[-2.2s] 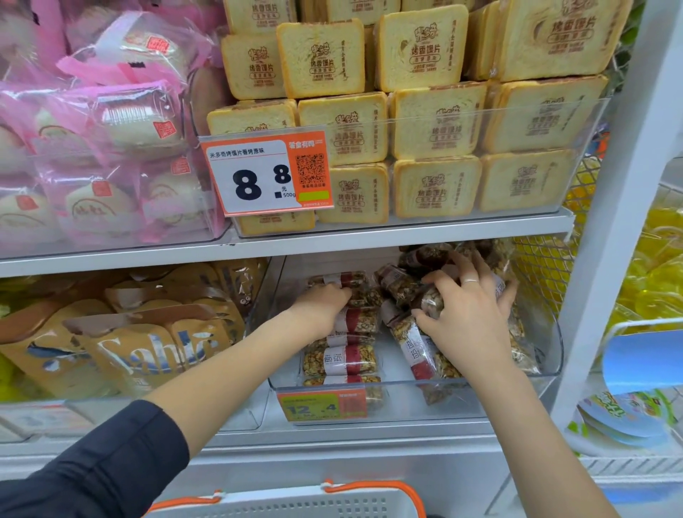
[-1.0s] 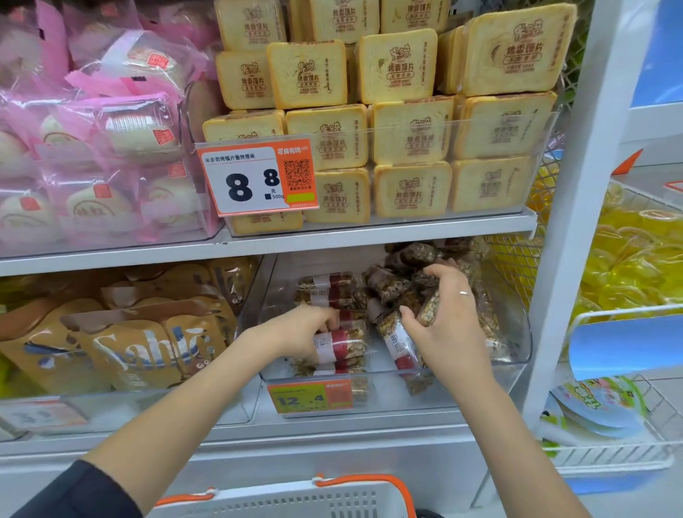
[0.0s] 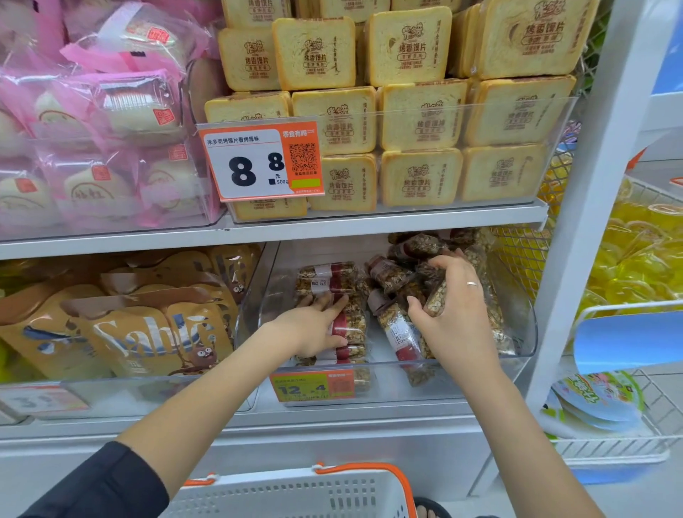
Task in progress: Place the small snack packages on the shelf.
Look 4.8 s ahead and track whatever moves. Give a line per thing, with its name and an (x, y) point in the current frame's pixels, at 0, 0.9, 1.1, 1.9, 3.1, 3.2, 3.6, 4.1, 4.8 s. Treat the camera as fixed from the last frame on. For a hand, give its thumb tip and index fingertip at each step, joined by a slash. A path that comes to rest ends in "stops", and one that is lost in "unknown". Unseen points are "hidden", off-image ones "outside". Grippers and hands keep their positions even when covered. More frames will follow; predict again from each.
nut bar with red and white label: (341, 327) (341, 332) hidden hidden (324, 323) stops
nut bar with red and white label: (438, 298) (430, 293) (369, 319) (327, 330) (312, 335) (319, 339) (314, 350) stops
nut bar with red and white label: hidden hidden hidden hidden (451, 306) (451, 306) hidden hidden (438, 297)
left hand: (346, 336)/(346, 292) (367, 305)/(347, 285) (373, 276)/(384, 292) (345, 316)/(337, 323) (338, 339)/(335, 340) (346, 334)/(344, 316) (372, 325)/(354, 287) (369, 328)/(352, 289) (410, 321)/(383, 336)
right hand: (411, 295)/(427, 260) (400, 295)/(422, 251) (373, 288)/(386, 251) (369, 285)/(395, 254) (359, 337)/(331, 326) (365, 333)/(332, 326) (379, 321)/(405, 256) (382, 350)/(420, 270) (425, 315)/(442, 293)

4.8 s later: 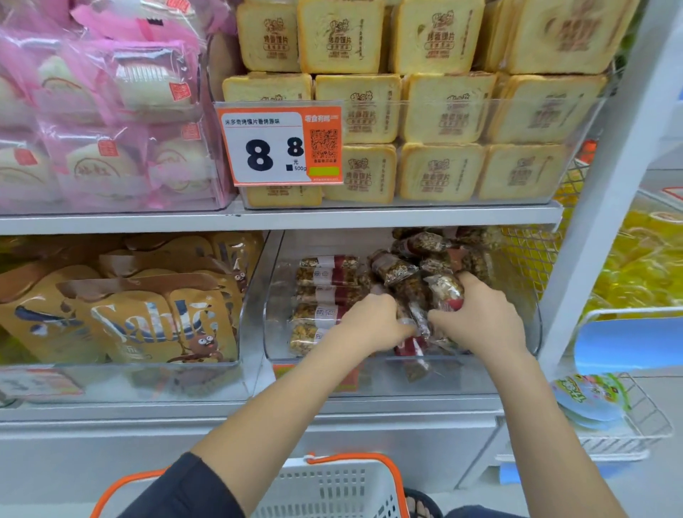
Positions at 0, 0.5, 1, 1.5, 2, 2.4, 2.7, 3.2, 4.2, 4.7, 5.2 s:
nut bar with red and white label: (446, 294) (458, 310) (480, 281) (502, 275) (498, 290) (388, 291) (339, 292) hidden hidden hidden hidden
bunch of wrapped nut bars: (411, 326) (419, 307) (433, 308) (441, 312) (441, 286) (349, 294) (312, 280) (313, 282) (323, 305) (323, 304) (329, 307)
nut bar with red and white label: hidden hidden hidden hidden hidden hidden hidden hidden (411, 236) (400, 254) (369, 276)
left hand: (415, 317)/(387, 331) (436, 318)/(398, 288) (446, 302)/(429, 282) (459, 363)/(429, 277) (460, 307)/(436, 271) (366, 275)/(354, 271) (324, 282)/(308, 254) (356, 319)/(341, 304) (352, 315)/(345, 288) (353, 314)/(345, 288) (359, 313)/(320, 248)
right hand: (430, 312)/(447, 290) (430, 336)/(461, 293) (454, 320)/(468, 266) (463, 299)/(476, 278) (482, 265)/(482, 266) (371, 286)/(386, 251) (327, 285)/(334, 268) (406, 264)/(417, 240) (388, 331)/(392, 270) (395, 283)/(419, 246) (376, 308)/(377, 270)

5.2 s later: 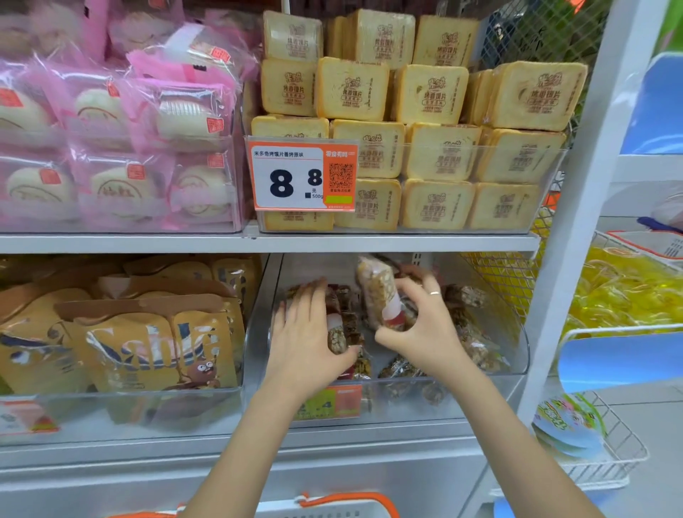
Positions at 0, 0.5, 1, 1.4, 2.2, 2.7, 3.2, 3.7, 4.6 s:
bunch of wrapped nut bars: (335, 329) (331, 328) (327, 327) (331, 339) (340, 342) stops
nut bar with red and white label: (381, 294) (280, 306) (298, 316) (293, 330) (286, 353) stops
nut bar with red and white label: hidden hidden hidden hidden hidden (410, 355) (410, 355) (419, 355) (452, 351)
left hand: (361, 335)/(324, 273) (300, 300)/(236, 264) (309, 296)/(279, 268) (351, 317)/(349, 276) (359, 287)/(354, 258) (319, 274)/(317, 273) (403, 304)/(398, 310) (390, 295)/(387, 300) (383, 299)/(362, 282)
right hand: (378, 330)/(379, 293) (286, 346)/(295, 267) (325, 321)/(336, 276) (353, 368)/(358, 296) (360, 262)/(350, 272) (424, 322)/(448, 294) (437, 363)/(411, 314) (425, 367)/(432, 329) (444, 287)/(468, 258)

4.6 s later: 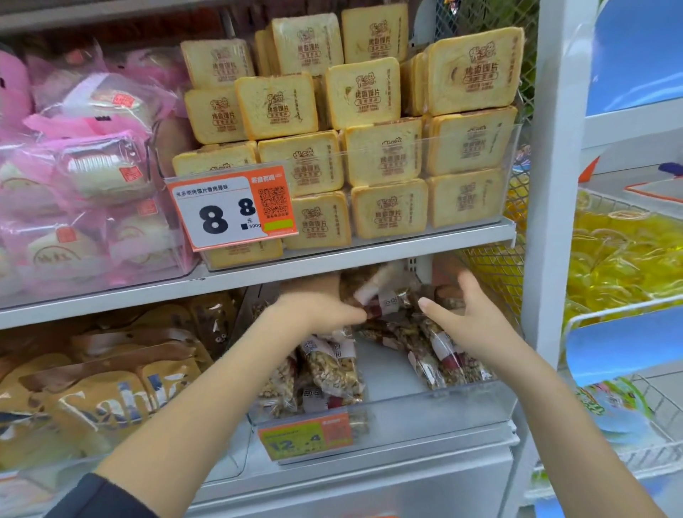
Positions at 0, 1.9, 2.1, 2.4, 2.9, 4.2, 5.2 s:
nut bar with red and white label: (379, 288) hidden (373, 303) (368, 309) (374, 320) (379, 327) (379, 327)
nut bar with red and white label: hidden (391, 327) (393, 329) (388, 336) (389, 380) stops
right hand: (421, 293)/(446, 255) (404, 346)/(404, 333) (396, 337)/(399, 317) (396, 353)/(408, 338) (406, 341)/(406, 313) (410, 348)/(395, 326) (417, 324)/(412, 296)

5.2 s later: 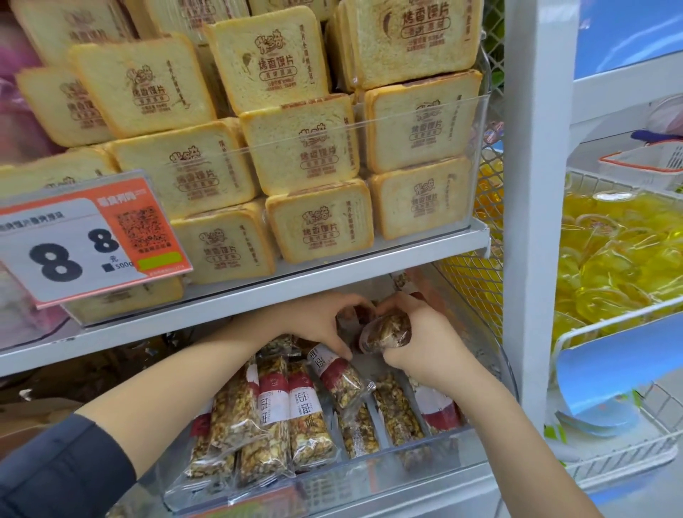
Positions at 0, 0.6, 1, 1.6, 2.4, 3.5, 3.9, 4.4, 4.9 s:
nut bar with red and white label: (352, 318) (341, 307) (346, 313) (338, 305) (358, 313) (352, 330) (372, 349) (375, 349) (368, 351)
left hand: (358, 354)/(373, 308) (334, 324)/(328, 305) (339, 327)/(323, 307) (334, 322)/(323, 294) (338, 304)/(353, 290) (342, 330)/(353, 318) (363, 330)/(361, 319) (368, 374)/(363, 333) (366, 356)/(361, 321)
right hand: (383, 348)/(376, 315) (383, 365)/(393, 334) (389, 369)/(390, 358) (389, 352)/(391, 364) (417, 334)/(401, 330) (413, 335)/(398, 333) stops

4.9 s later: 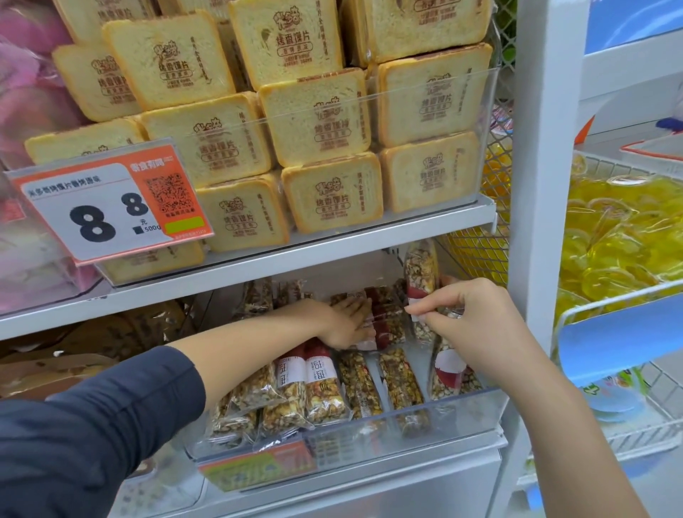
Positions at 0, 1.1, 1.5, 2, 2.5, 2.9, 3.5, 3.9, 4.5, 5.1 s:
nut bar with red and white label: (376, 329) (385, 334) (390, 336) (390, 336) (390, 336) (390, 336) (390, 336) (390, 336) hidden hidden
nut bar with red and white label: (360, 385) (360, 385) (360, 385) (364, 394) (384, 377) (384, 361) (387, 371) (388, 372) (399, 384) (391, 378)
nut bar with red and white label: (401, 381) (403, 364) (366, 306) stops
nut bar with red and white label: (420, 286) (430, 279) (427, 278) (424, 281) (427, 279) stops
left hand: (373, 333)/(369, 301) (391, 361)/(407, 334) (350, 281)/(343, 296) (348, 376)/(370, 373) (366, 381)/(377, 356) (365, 387)/(365, 347) (377, 385)/(384, 350) (399, 372)/(386, 340) (391, 365)/(429, 363) (381, 394)/(369, 372)
right hand: (415, 309)/(403, 309) (421, 295)/(411, 291) (422, 291)/(406, 290) (422, 294)/(407, 292) (422, 290)/(408, 288) (424, 290)/(409, 287) (424, 290)/(409, 287) (428, 285)/(414, 280) stops

